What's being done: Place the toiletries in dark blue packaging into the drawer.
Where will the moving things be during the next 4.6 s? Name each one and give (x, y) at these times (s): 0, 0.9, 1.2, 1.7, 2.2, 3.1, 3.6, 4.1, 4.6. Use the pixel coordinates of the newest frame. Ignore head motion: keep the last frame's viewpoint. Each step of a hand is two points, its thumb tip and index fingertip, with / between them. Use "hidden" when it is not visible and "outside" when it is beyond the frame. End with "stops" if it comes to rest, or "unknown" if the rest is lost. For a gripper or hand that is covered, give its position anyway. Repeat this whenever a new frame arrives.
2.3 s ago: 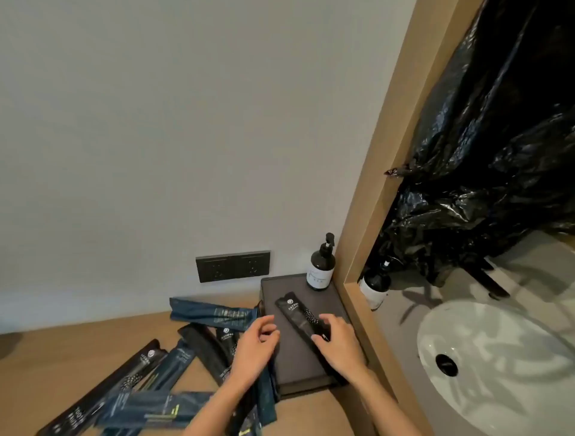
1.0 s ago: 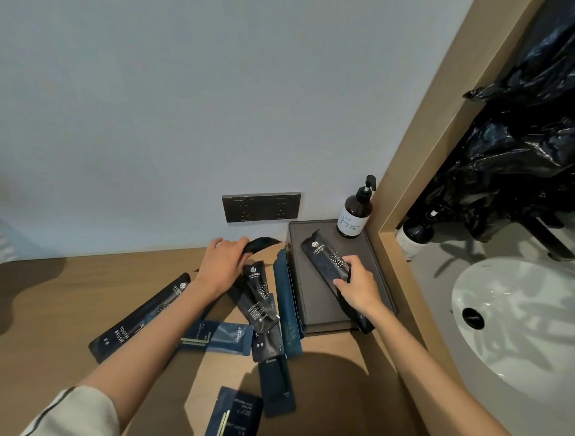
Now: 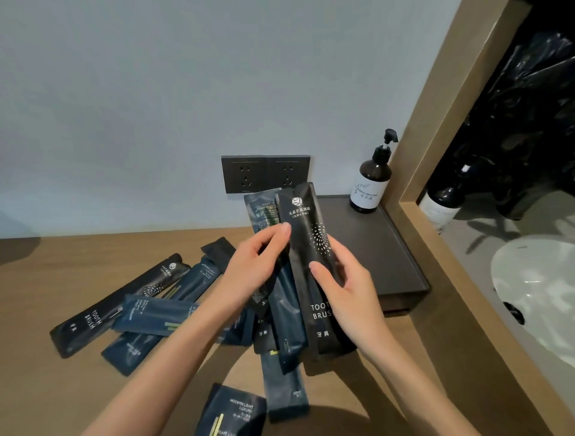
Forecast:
black toothbrush packet: (313, 270) (267, 304) (250, 329) (244, 333) (250, 338) (257, 340) (260, 341) (255, 337) (255, 340)
dark gray drawer: (395, 303) (395, 303) (395, 303) (395, 303) (373, 311) (389, 357) (396, 370) (401, 360) (401, 360)
dark blue toiletry packet: (279, 283) (275, 372) (272, 393) (268, 376) (270, 402) (278, 417) (282, 425) (276, 414) (203, 345)
left hand: (291, 225)/(305, 227) (253, 305)/(267, 318) (238, 339)/(270, 342) (234, 329)/(256, 319) (247, 337)/(254, 339) (253, 342)/(259, 345) (254, 356)/(262, 345) (246, 349)/(254, 342) (244, 344)/(241, 334)
right hand: (313, 263)/(313, 232) (284, 401)/(274, 368) (363, 377)/(361, 350) (363, 328)/(360, 311) (365, 318)/(362, 313) (395, 409)/(390, 403) outside/(404, 433) outside (229, 425)/(254, 393)

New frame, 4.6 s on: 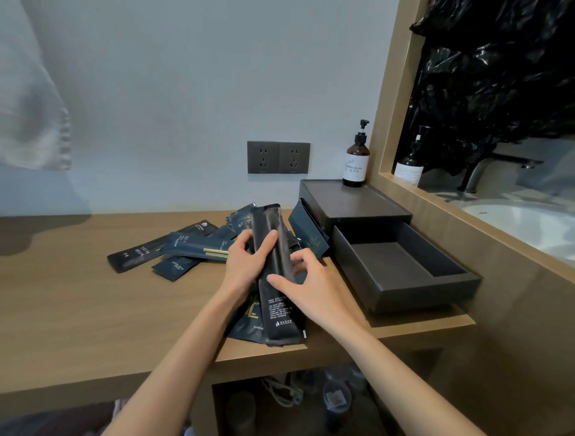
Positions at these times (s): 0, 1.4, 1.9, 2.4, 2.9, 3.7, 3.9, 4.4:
black toothbrush packet: (276, 272) (249, 284) stops
dark blue toiletry packet: (245, 225) (176, 286) (182, 291) (216, 290) (141, 297) (140, 302) (141, 304) (210, 289)
dark blue dental kit packet: (203, 247) (217, 250) (235, 230) (224, 239) (170, 274) (166, 279) (170, 281) (238, 260)
dark blue dental kit packet: (186, 262) (186, 262) (186, 262) (186, 262) (186, 262) (217, 244) (229, 224) (278, 243)
left hand: (274, 231)/(270, 235) (177, 247)/(146, 219) (198, 258)/(198, 234) (218, 226)/(226, 237) (163, 240)/(162, 252) (162, 238)/(163, 248) (168, 235)/(172, 243) (245, 205)/(250, 215)
right hand: (268, 274)/(285, 262) (230, 261)/(228, 233) (237, 247)/(247, 219) (229, 268)/(239, 229) (229, 246)/(208, 232) (226, 243)/(216, 238) (234, 229)/(221, 220) (277, 222)/(271, 223)

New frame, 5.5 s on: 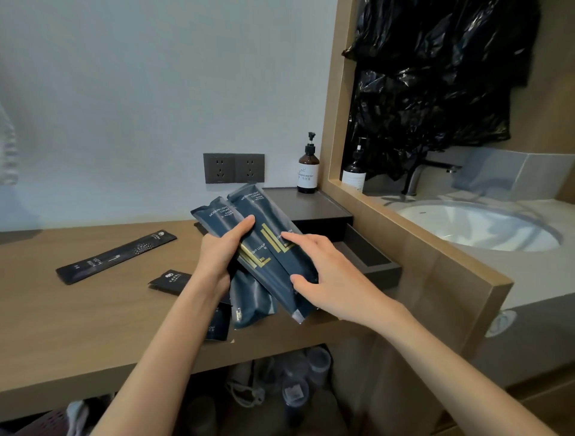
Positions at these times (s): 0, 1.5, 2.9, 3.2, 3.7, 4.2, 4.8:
dark blue toiletry packet: (247, 289) (240, 298) (238, 307) (238, 287) (253, 266) (240, 270) (247, 274)
dark blue dental kit packet: (247, 258) (261, 277) (256, 276) (248, 256) (332, 233) (350, 258) (331, 261)
dark blue dental kit packet: (277, 241) (309, 260) (310, 264) stops
left hand: (256, 217)/(251, 220) (261, 241)/(266, 244) (246, 229)/(259, 238) (232, 202)/(255, 210) (269, 231)/(260, 221) (252, 234)/(262, 233) (245, 235)/(255, 234)
right hand: (287, 273)/(279, 228) (318, 272)/(304, 253) (334, 269)/(331, 268) (276, 263)/(278, 259) (351, 234)/(348, 240) (365, 247)/(360, 237) (345, 258)/(336, 246)

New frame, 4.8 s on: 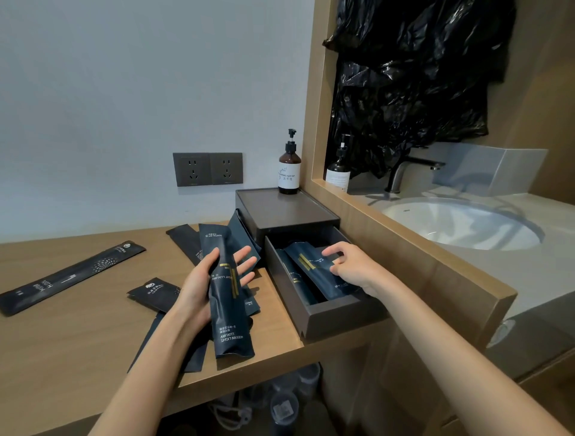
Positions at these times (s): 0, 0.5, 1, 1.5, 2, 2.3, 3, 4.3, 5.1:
dark blue toiletry packet: (226, 290) (228, 296) (233, 300) (234, 295) (247, 284) (283, 252) (303, 240) (317, 269) (310, 273)
dark blue dental kit packet: (319, 271) (309, 274) (302, 275) stops
left hand: (222, 247)/(234, 243) (222, 253)/(244, 254) (225, 254)/(245, 256) (234, 250)/(249, 253) (282, 252)/(288, 263) (266, 275)/(242, 277) (263, 218)/(253, 221) (300, 274)/(306, 263) (294, 275)/(293, 246)
right hand: (334, 266)/(323, 253) (328, 283)/(314, 259) (304, 287)/(297, 261) (306, 267)/(294, 241) (283, 228)/(282, 224) (329, 220)/(329, 225) (335, 277)/(341, 227) (315, 277)/(313, 254) (310, 279)/(304, 258)

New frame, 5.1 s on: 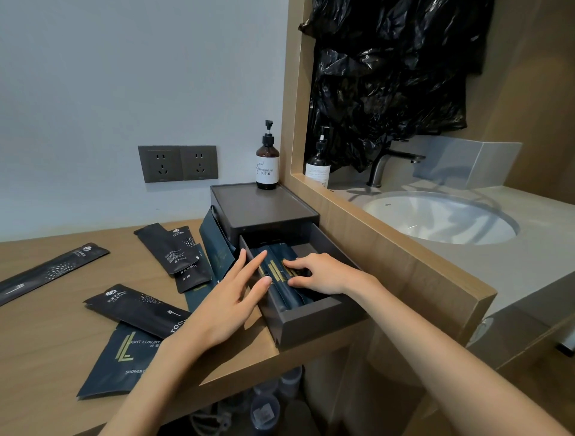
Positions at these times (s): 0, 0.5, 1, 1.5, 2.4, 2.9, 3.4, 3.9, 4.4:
dark blue comb packet: (217, 245) (217, 245) (217, 245) (211, 243) (195, 218) (133, 267) (103, 320) (114, 324) (123, 302)
dark blue comb packet: (199, 293) (199, 293) (199, 293) (199, 293) (199, 293) (198, 293) (196, 294) (202, 279) (240, 241)
left hand: (268, 278)/(268, 246) (261, 280)/(257, 244) (211, 316)/(214, 293) (149, 323)/(175, 302) (173, 241)/(182, 238) (137, 249)/(143, 237) (107, 297)/(110, 286) (117, 304)/(115, 291) (125, 281)/(124, 267)
right hand: (287, 280)/(281, 258) (289, 270)/(282, 253) (227, 257)/(217, 241) (220, 253)/(223, 240) (223, 221)/(216, 213) (186, 314)/(172, 329) (186, 307)/(209, 272) (201, 291)/(210, 258) (252, 235)/(251, 214)

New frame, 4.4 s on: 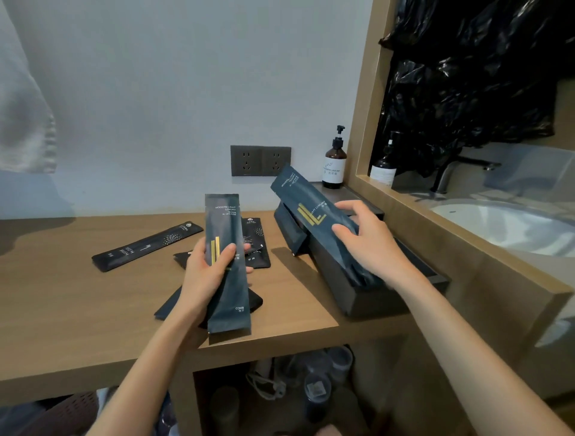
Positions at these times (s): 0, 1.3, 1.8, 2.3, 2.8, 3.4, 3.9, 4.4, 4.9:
dark blue comb packet: (226, 263) (314, 262) (314, 264) (314, 264) (315, 264) (311, 263) (320, 225) (380, 259) (360, 253)
dark blue comb packet: (323, 223) (373, 255) (365, 256) (371, 252) (370, 252) hidden hidden hidden hidden
left hand: (234, 245)/(231, 236) (322, 244)/(318, 233) (321, 246)/(317, 236) (321, 245)/(315, 235) (321, 245)/(318, 235) (309, 236)/(316, 235) (308, 201)/(317, 200) (283, 255)/(277, 239) (307, 252)/(286, 216)
right hand: (335, 219)/(334, 202) (385, 267)/(383, 251) (362, 258)/(358, 247) (349, 265)/(342, 254) (347, 265)/(335, 253) (357, 245)/(345, 234) (329, 241)/(324, 246) (408, 249)/(392, 249) (383, 243)/(373, 234)

